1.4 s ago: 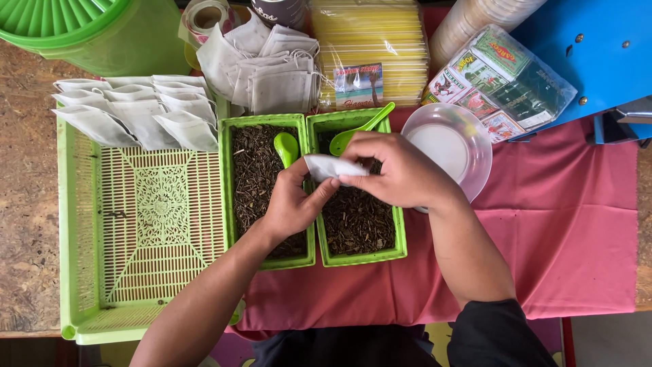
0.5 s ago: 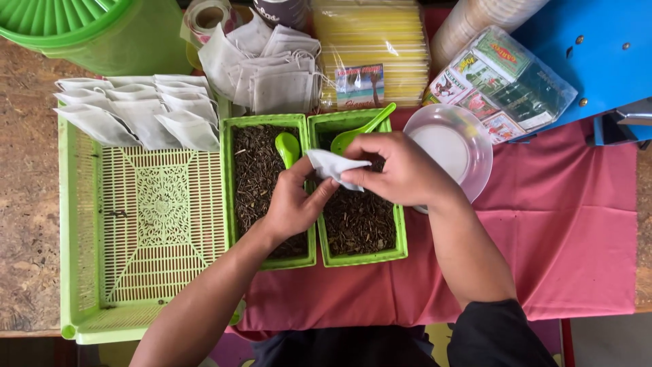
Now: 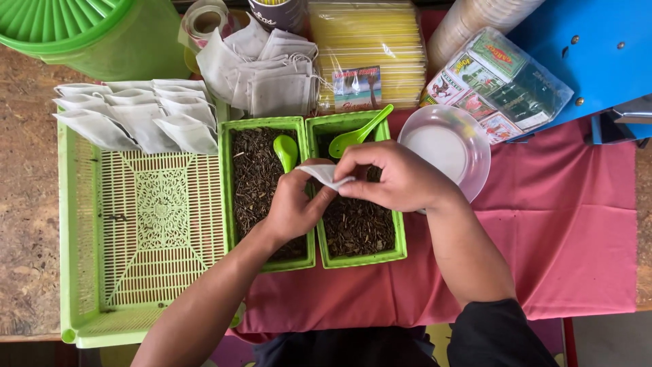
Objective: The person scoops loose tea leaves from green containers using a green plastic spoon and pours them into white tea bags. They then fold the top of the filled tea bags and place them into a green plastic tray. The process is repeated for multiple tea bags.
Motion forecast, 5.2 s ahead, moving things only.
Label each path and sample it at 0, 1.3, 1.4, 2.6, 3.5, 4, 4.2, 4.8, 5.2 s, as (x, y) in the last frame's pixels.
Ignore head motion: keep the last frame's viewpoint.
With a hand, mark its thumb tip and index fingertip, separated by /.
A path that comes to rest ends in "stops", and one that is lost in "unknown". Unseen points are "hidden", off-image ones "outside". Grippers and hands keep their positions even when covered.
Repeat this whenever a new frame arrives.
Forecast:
white filled tea bag: (326, 175) (325, 153) (322, 158) (390, 150) (428, 163) (421, 161) (420, 158) (436, 158) (446, 169)
left hand: (339, 180)/(338, 176) (334, 178)/(325, 171) (336, 175)/(328, 169) (402, 170)/(387, 176) (436, 180)/(425, 183) (429, 178)/(414, 183) (432, 175)/(416, 180) (447, 173)/(435, 170) (449, 178)/(437, 182)
right hand: (340, 189)/(336, 184) (346, 146)/(342, 146) (339, 157)/(338, 146) (427, 152)/(428, 142) (443, 207)/(476, 183) (439, 209)/(472, 187) (455, 215)/(485, 186) (455, 189)/(466, 165) (482, 180)/(496, 169)

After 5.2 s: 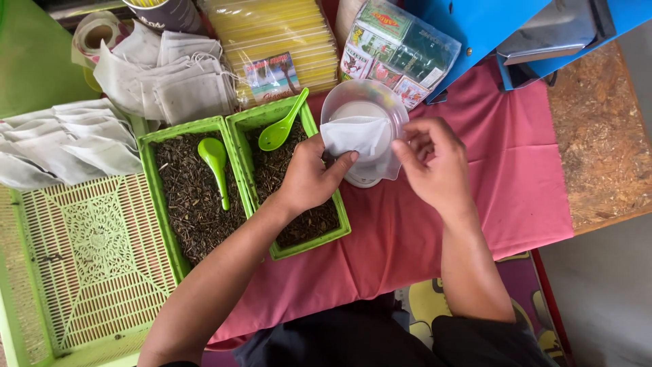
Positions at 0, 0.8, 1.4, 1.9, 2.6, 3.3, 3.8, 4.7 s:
white filled tea bag: (354, 138) (349, 131) (346, 132) (352, 130) (352, 120) (349, 105) (358, 101) (338, 89)
left hand: (359, 145)/(350, 151) (351, 147)/(340, 153) (351, 149)/(338, 154) (355, 145)/(344, 148) (353, 141)/(342, 143) (335, 121)/(326, 116) (342, 117)/(337, 114) (297, 143)/(296, 138)
right hand: (396, 142)/(405, 128) (373, 178)/(389, 172) (389, 180)/(399, 178) (365, 137)/(372, 113) (357, 122)/(371, 127) (368, 102)/(370, 105) (370, 93)/(369, 85) (297, 135)/(288, 129)

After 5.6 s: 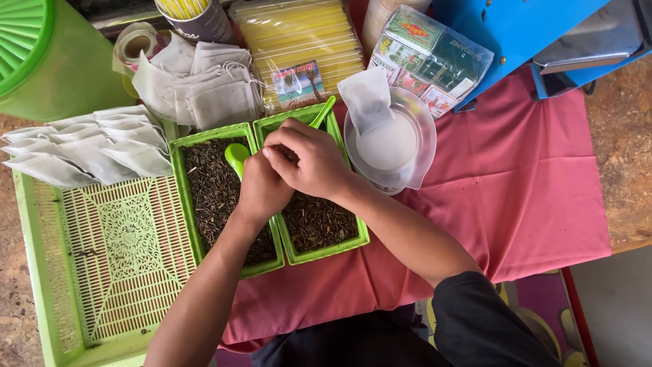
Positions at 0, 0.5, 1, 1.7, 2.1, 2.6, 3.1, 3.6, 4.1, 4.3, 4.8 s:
white filled tea bag: (367, 99) (367, 99) (357, 89) (363, 91) (368, 100) (331, 110) (324, 127) (313, 116) (250, 149) (214, 163) (117, 185)
left hand: (294, 160)/(290, 163) (295, 160)/(296, 157) (322, 143)/(321, 131) (360, 120)/(356, 101) (361, 121)/(364, 102) (329, 132)/(305, 91) (331, 139)/(329, 136) (312, 137)/(308, 135) (245, 167)/(241, 159) (218, 184)/(213, 172) (135, 196)/(126, 184)
right hand: (266, 147)/(262, 145) (288, 135)/(275, 117) (347, 110)/(342, 94) (374, 104)/(365, 89) (371, 108)/(365, 76) (350, 101)/(343, 94) (338, 110)/(331, 101) (316, 117)/(325, 115) (252, 158)/(259, 156) (220, 163)/(219, 162) (127, 187)/(136, 181)

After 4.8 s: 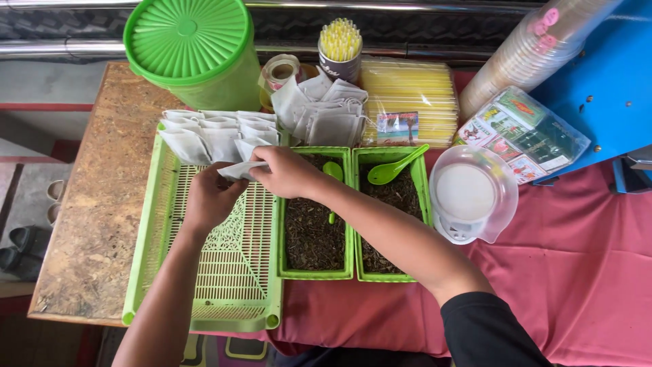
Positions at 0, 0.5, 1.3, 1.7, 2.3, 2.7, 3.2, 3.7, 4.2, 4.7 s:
white filled tea bag: (241, 170) (238, 165) (222, 164) (222, 157) (218, 156) (217, 151) (220, 150) (226, 156) stops
left hand: (246, 183)/(241, 172) (241, 181)/(240, 180) (216, 174)/(214, 173) (237, 186)/(230, 188) (241, 190)/(232, 182) (243, 189)/(230, 184) (242, 187)/(229, 176) (245, 180)/(247, 175) (333, 158)/(329, 140) (341, 162)/(332, 128)
right hand: (252, 174)/(257, 171) (250, 162)/(257, 161) (237, 166)/(234, 164) (234, 154)/(237, 152) (232, 152)/(235, 150) (225, 169)/(231, 169) (227, 172)/(228, 152) (271, 144)/(265, 143) (340, 144)/(340, 136) (347, 147)/(348, 134)

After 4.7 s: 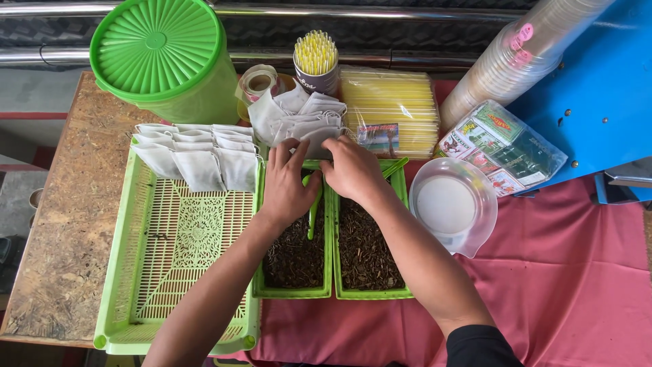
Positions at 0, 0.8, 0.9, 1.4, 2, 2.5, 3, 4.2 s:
white empty drawstring tea bag: (320, 141) (325, 165) (323, 172) (329, 199) (324, 203) (319, 200) (314, 191) (289, 183)
white empty drawstring tea bag: hidden hidden hidden hidden hidden (344, 199) (346, 188) (313, 145)
left hand: (318, 175)/(308, 141) (301, 217)/(301, 185) (298, 212)/(303, 187) (329, 201)/(316, 176) (316, 194)/(316, 198) (291, 186)/(305, 206) (286, 182)/(300, 201) (260, 174)/(273, 187)
right hand: (322, 162)/(325, 147) (333, 182)/(326, 157) (332, 182)/(328, 178) (333, 209)/(329, 199) (340, 194)/(333, 174) (339, 179)/(340, 185) (351, 166)/(351, 171) (336, 133)/(328, 130)

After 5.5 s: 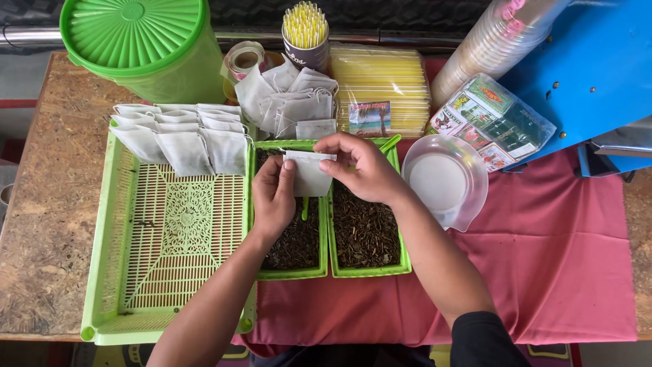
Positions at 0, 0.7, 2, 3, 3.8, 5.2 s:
white empty drawstring tea bag: (309, 173) (319, 192) (322, 189) (316, 184) (303, 189) (298, 184)
left hand: (284, 161)/(295, 173) (317, 181)/(316, 188) (317, 183)/(315, 190) (337, 205)/(298, 149) (313, 196)/(305, 166) (306, 193)/(301, 160)
right hand: (323, 163)/(315, 149) (329, 179)/(323, 169) (331, 184)/(326, 182) (332, 211)/(316, 185) (331, 200)/(306, 201) (332, 197)/(315, 178)

